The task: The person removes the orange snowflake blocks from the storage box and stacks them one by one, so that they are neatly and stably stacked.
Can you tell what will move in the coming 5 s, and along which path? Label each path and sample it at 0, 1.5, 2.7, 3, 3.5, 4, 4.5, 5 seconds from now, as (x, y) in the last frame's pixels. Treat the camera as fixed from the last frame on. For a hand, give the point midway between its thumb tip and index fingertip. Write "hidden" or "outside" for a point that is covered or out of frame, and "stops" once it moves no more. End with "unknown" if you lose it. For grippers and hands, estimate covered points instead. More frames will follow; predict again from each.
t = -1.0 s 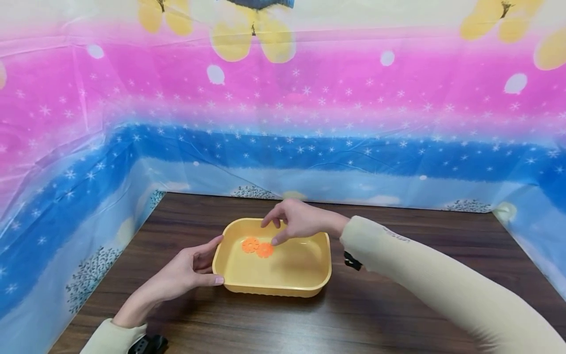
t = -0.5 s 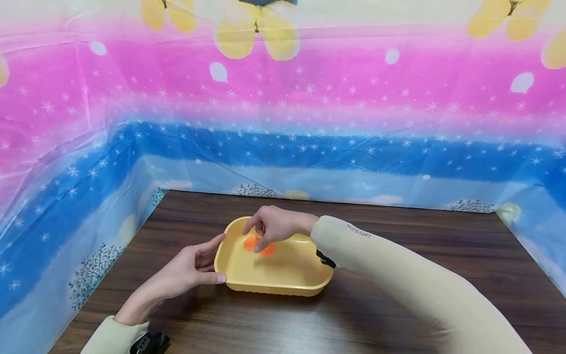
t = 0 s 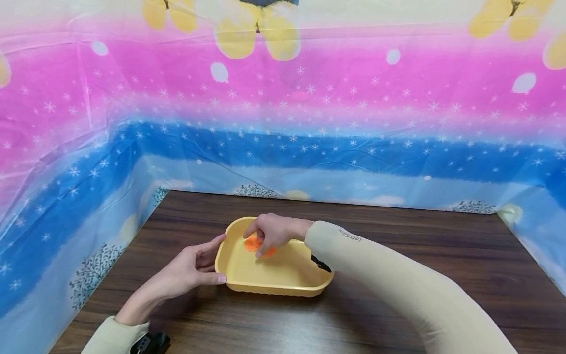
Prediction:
orange snowflake block: (253, 243) (246, 259) (245, 259) (243, 248) (249, 243) (277, 237) (317, 234) (343, 237)
right hand: (247, 244) (245, 255) (244, 255) (242, 245) (248, 240) (273, 238) (312, 232) (337, 234)

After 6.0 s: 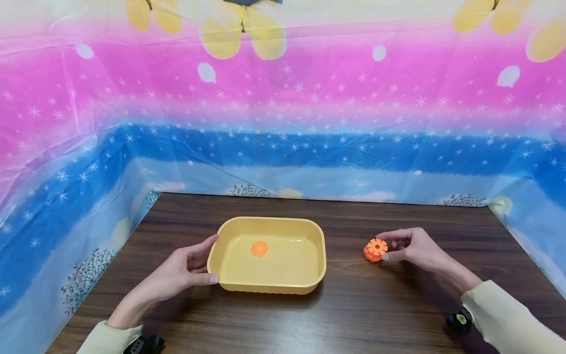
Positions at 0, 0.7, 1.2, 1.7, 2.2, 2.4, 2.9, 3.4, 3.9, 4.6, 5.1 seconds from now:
right hand: (370, 243) (367, 246) (364, 247) (361, 247) (364, 247) (363, 247) (364, 247) (367, 244) (341, 241) (289, 231) (258, 232)

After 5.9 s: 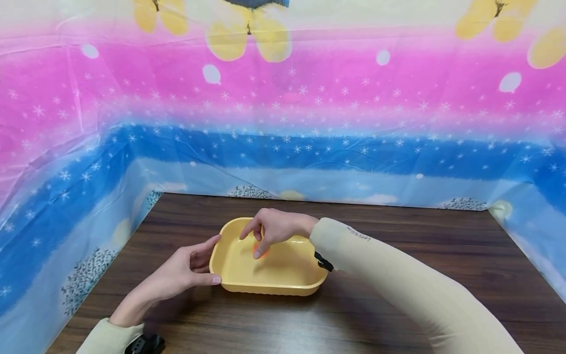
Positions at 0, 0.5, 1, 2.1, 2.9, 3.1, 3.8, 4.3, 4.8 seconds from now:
orange snowflake block: (261, 250) (261, 250) (261, 250) (252, 257) (251, 257) (250, 259) (249, 262) stops
right hand: (244, 245) (245, 251) (254, 248) (246, 256) (246, 255) (246, 256) stops

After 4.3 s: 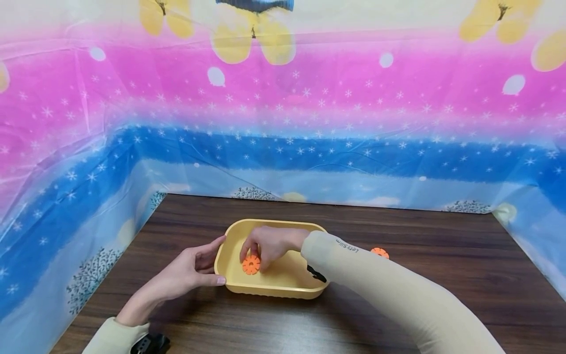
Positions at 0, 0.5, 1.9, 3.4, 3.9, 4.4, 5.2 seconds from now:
orange snowflake block: (251, 265) (249, 263) (289, 240) (369, 242) (381, 250) (381, 253) (380, 255)
right hand: (248, 262) (247, 261) (284, 239) (360, 241) (371, 247) stops

